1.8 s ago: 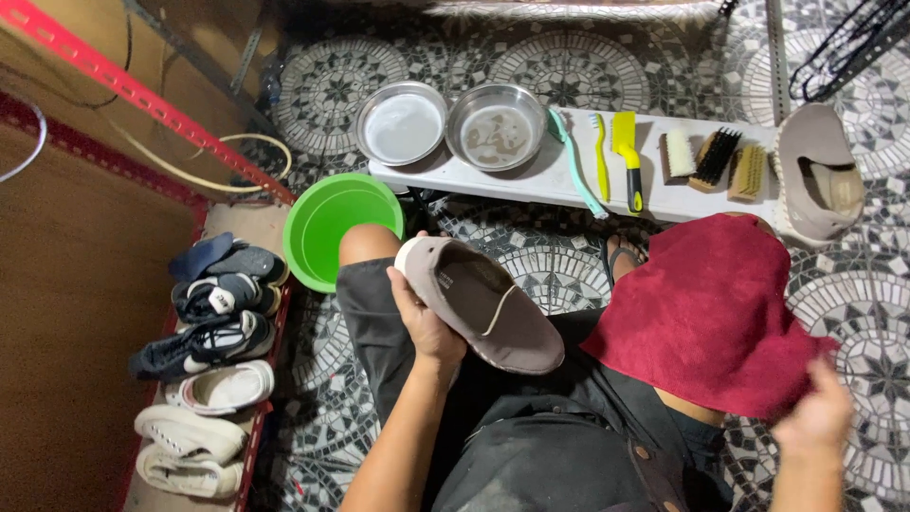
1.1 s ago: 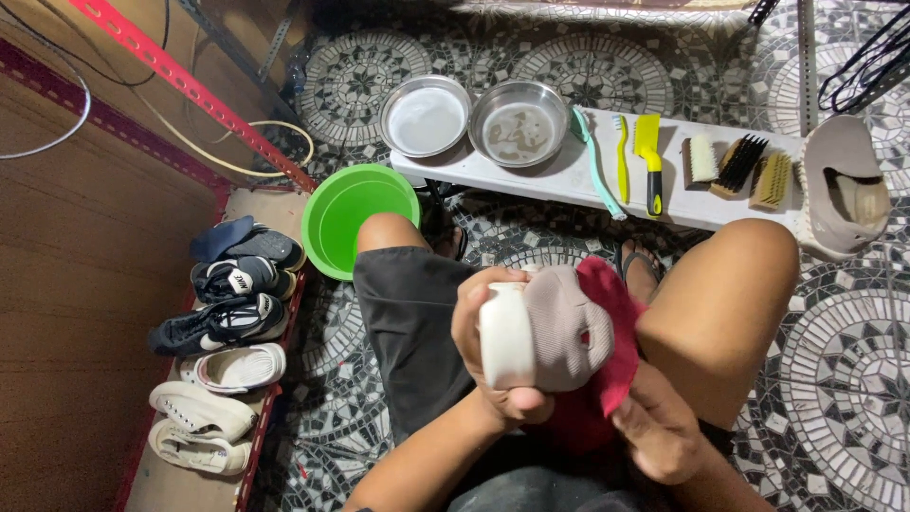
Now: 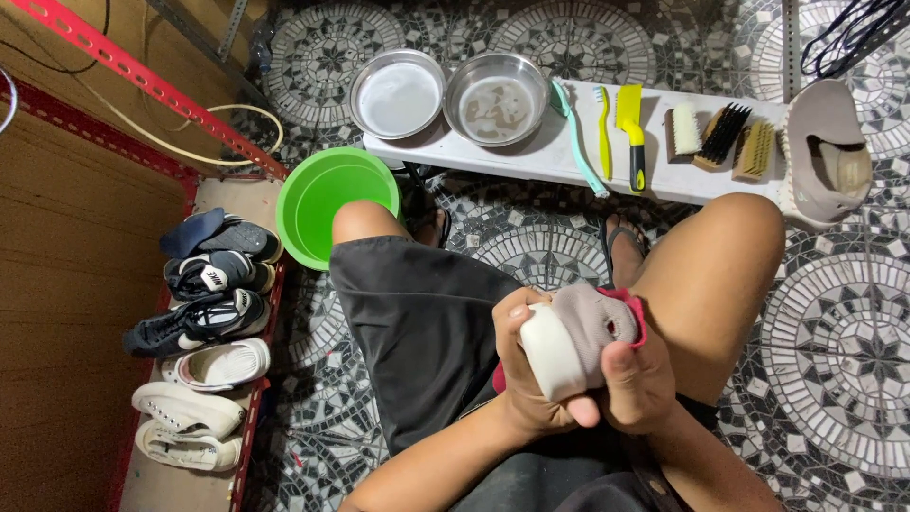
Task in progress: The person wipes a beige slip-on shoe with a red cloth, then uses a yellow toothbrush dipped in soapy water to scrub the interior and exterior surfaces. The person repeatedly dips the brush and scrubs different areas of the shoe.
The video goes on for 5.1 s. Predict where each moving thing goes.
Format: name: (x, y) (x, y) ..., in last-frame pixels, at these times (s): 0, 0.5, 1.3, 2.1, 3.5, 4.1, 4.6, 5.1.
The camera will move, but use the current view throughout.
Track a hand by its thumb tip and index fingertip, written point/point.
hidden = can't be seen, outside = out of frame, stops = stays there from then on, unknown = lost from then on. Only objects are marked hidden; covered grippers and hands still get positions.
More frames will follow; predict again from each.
beige slip-on shoe: (577, 341) (560, 330) (522, 326) (449, 223) (546, 226) (500, 237) (541, 262) (549, 266)
red cloth: (630, 313) (623, 334) (565, 299) (584, 308) (594, 361) (667, 323) (733, 289) (756, 266)
left hand: (576, 410)/(518, 299) (564, 403)/(508, 292) (480, 274)/(566, 310) (458, 303)/(449, 238) (506, 262)/(527, 280) (477, 249)/(546, 253) (507, 260)/(572, 276) (514, 255)/(556, 272)
right hand: (608, 348)/(589, 315) (599, 359)/(585, 301) (547, 375)/(553, 375) (564, 320)/(555, 299) (650, 303)/(648, 324) unknown

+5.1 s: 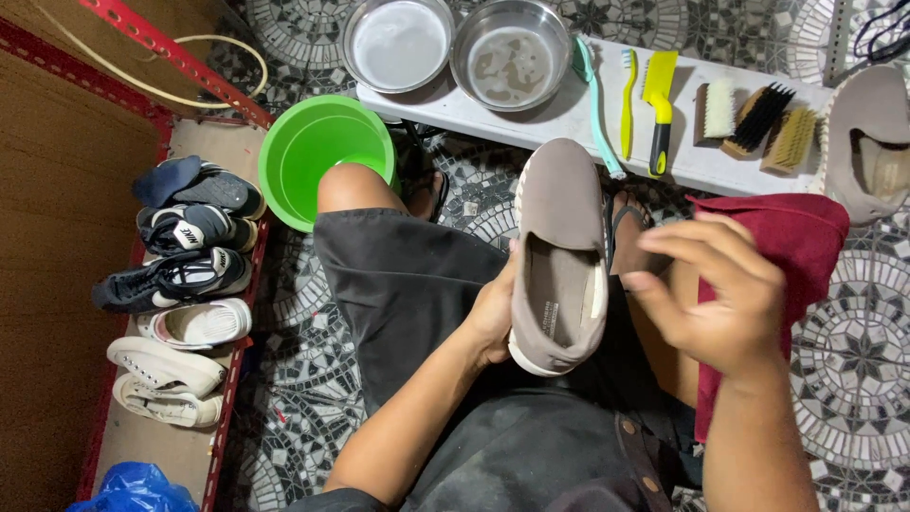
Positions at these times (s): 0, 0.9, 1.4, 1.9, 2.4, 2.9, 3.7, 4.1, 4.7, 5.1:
beige slip-on shoe: (559, 256) (557, 300) (560, 292) (556, 275) (544, 241) (500, 66) (387, 16) (359, 26) (355, 9) (328, 1)
yellow toothbrush: (627, 104) (627, 104) (627, 104) (627, 104) (627, 104) (627, 104) (626, 114) (655, 73) (547, 91) (540, 67)
left hand: (522, 242)/(565, 261) (525, 265)/(585, 296) (524, 260)/(584, 289) (514, 248)/(571, 261) (463, 226)/(546, 223) (450, 62)/(539, 58) (333, 37)/outside (314, 50)/(343, 1) (311, 47)/outside (273, 26)/outside
right hand: (640, 261)/(650, 244) (589, 232)/(597, 235) (588, 226)/(590, 237) (578, 221)/(587, 231) (567, 206)/(577, 210) (595, 6)/(605, 19) (610, 113)/(628, 102) (639, 85)/(649, 73) (550, 81)/(546, 71) (552, 58)/(548, 61)

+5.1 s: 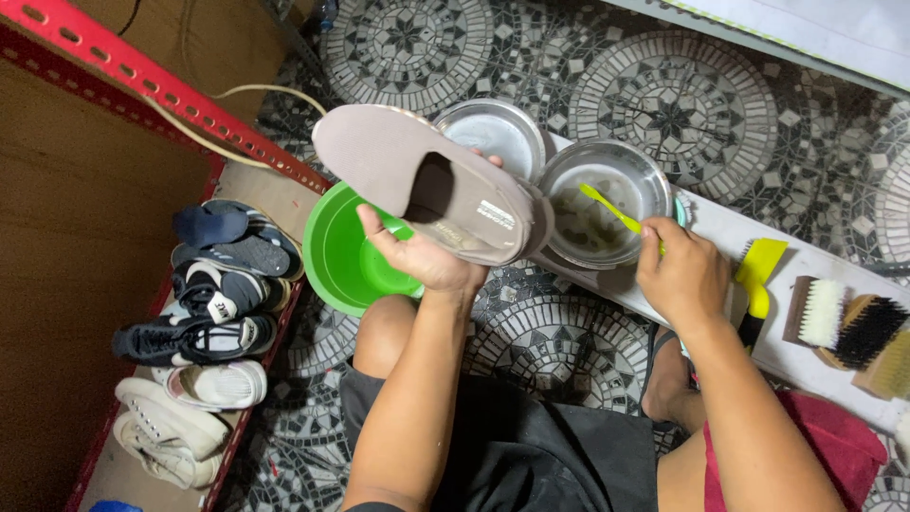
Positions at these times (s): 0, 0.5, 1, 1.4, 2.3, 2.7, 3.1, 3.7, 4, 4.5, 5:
beige slip-on shoe: (431, 185) (404, 168) (434, 149) (442, 150) (478, 155) (477, 159) (508, 166) (585, 198) (580, 192) (596, 201) (596, 195)
yellow toothbrush: (626, 219) (616, 219) (634, 203) (607, 214) (586, 193) (577, 184) (670, 221) (640, 277) (639, 275) (686, 235) (639, 272)
left hand: (366, 204)/(437, 145) (348, 212)/(414, 137) (397, 185)/(422, 143) (421, 171)/(448, 139) (447, 139)/(496, 132) (447, 143)/(493, 146) (472, 151)/(515, 206) (552, 190)/(540, 252) (537, 182)/(540, 250) (548, 184)/(556, 252) (559, 186)/(534, 243)
right hand: (647, 232)/(641, 230) (634, 231)/(631, 233) (657, 225)/(647, 220) (605, 219)/(593, 197) (555, 211)/(561, 207) (600, 187)/(596, 179) (707, 239)/(693, 223) (680, 257)/(685, 259) (676, 250)/(684, 251) (704, 239)/(702, 244) (670, 259)/(683, 260)

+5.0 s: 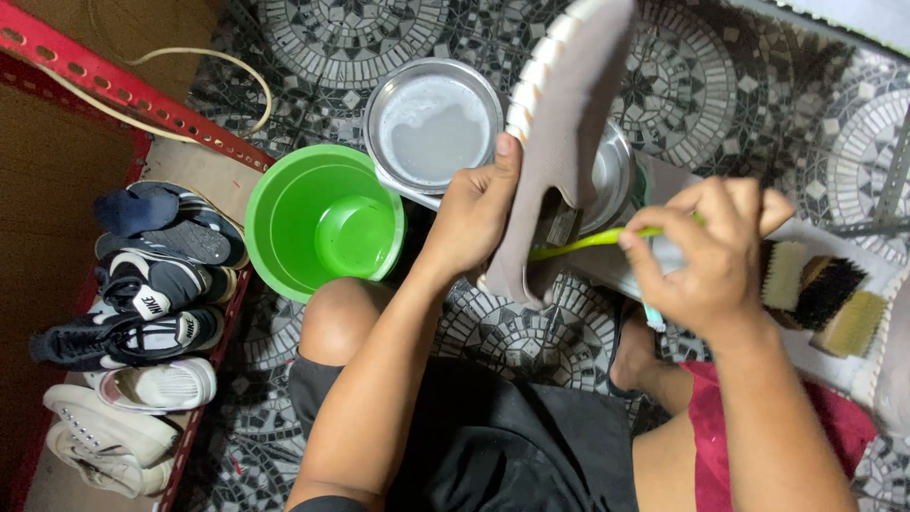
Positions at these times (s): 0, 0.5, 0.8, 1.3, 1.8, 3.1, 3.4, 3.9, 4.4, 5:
beige slip-on shoe: (555, 149) (561, 149) (563, 150) (566, 172) (569, 191) (556, 152) (554, 148) (541, 140) (422, 114) (239, 97)
yellow toothbrush: (604, 238) (641, 207) (648, 203) (604, 240) (657, 214) (641, 221) (644, 222) (608, 242) (659, 173) (622, 185)
left hand: (513, 140)/(489, 208) (512, 142)/(486, 211) (513, 144)/(487, 213) (523, 155)/(492, 225) (540, 164)/(497, 231) (510, 155)/(488, 215) (510, 155)/(489, 215) (492, 158)/(477, 211) (370, 127)/(410, 168) (192, 167)/(212, 73)
right hand: (636, 220)/(650, 222) (656, 202)/(670, 205) (656, 208)/(671, 211) (635, 221)/(650, 228) (651, 212)/(670, 216) (656, 224)/(667, 226) (661, 221)/(672, 222) (642, 227)/(654, 223) (688, 187)/(686, 187) (646, 193)/(641, 186)

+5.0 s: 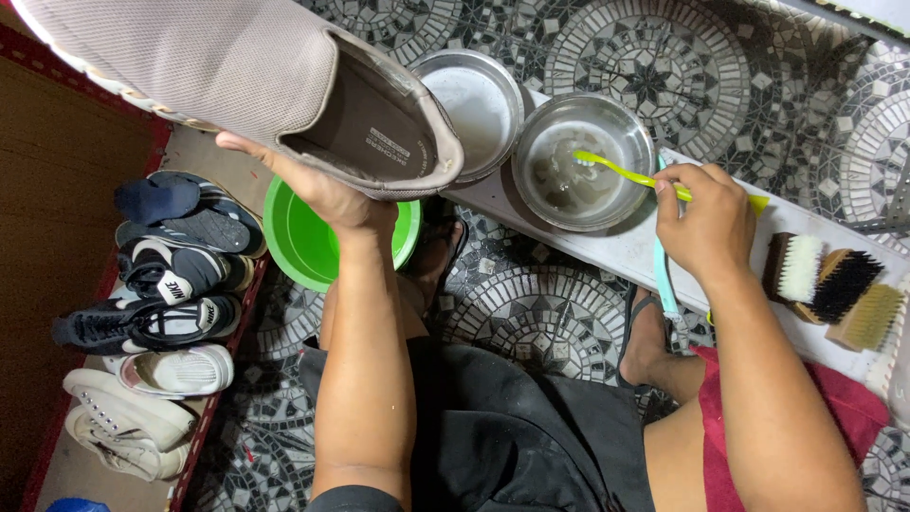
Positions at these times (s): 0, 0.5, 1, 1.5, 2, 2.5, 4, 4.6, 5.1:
beige slip-on shoe: (277, 85) (308, 93) (434, 104) (449, 108) (417, 97) (540, 148) (634, 167) (653, 164) (657, 176)
yellow toothbrush: (640, 179) (639, 162) (539, 157) (556, 149) (576, 140) (690, 172) (707, 277) (698, 272) (714, 259)
left hand: (233, 151)/(250, 62) (262, 160)/(263, 79) (373, 171)/(424, 124) (402, 171)/(448, 161) (347, 105)/(400, 50) (491, 158)/(551, 133) (583, 186)/(571, 238) (594, 187)/(578, 241) (593, 186)/(595, 247)
right hand: (664, 187)/(658, 180) (669, 174)/(663, 172) (565, 179)/(549, 153) (551, 174)/(537, 160) (589, 145)/(581, 127) (726, 192)/(723, 168) (740, 254)/(748, 259) (731, 248)/(744, 257) (754, 227)/(767, 245)

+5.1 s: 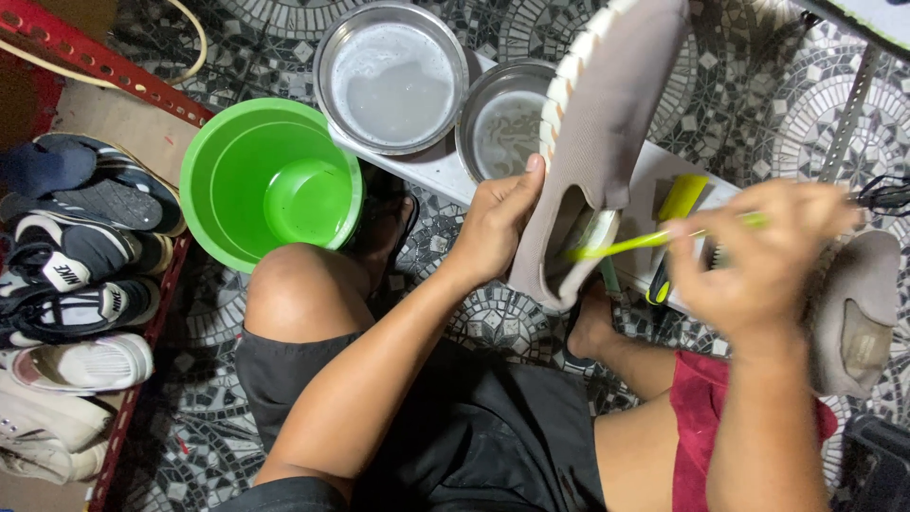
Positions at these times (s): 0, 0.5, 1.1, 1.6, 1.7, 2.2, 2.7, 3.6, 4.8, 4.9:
beige slip-on shoe: (597, 149) (605, 164) (603, 153) (593, 137) (588, 136) (573, 125) (573, 124) (504, 111) (551, 124) (535, 121)
yellow toothbrush: (651, 239) (686, 218) (643, 234) (626, 251) (628, 248) (639, 239) (669, 218) (655, 222) (655, 224) (599, 247)
left hand: (532, 159)/(533, 225) (550, 165)/(552, 230) (551, 165)/(513, 220) (534, 151)/(506, 211) (531, 154)/(509, 214) (510, 158)/(499, 213) (509, 164)/(488, 214) (461, 166)/(461, 208) (489, 188)/(481, 221) (486, 184)/(478, 221)
right hand: (691, 206)/(702, 224) (686, 213)/(703, 231) (654, 223)/(665, 232) (678, 218)/(680, 231) (662, 226)/(667, 237) (682, 212)/(687, 225) (683, 213)/(685, 218) (674, 217)/(678, 227) (677, 217)/(675, 226) (666, 222)/(664, 232)

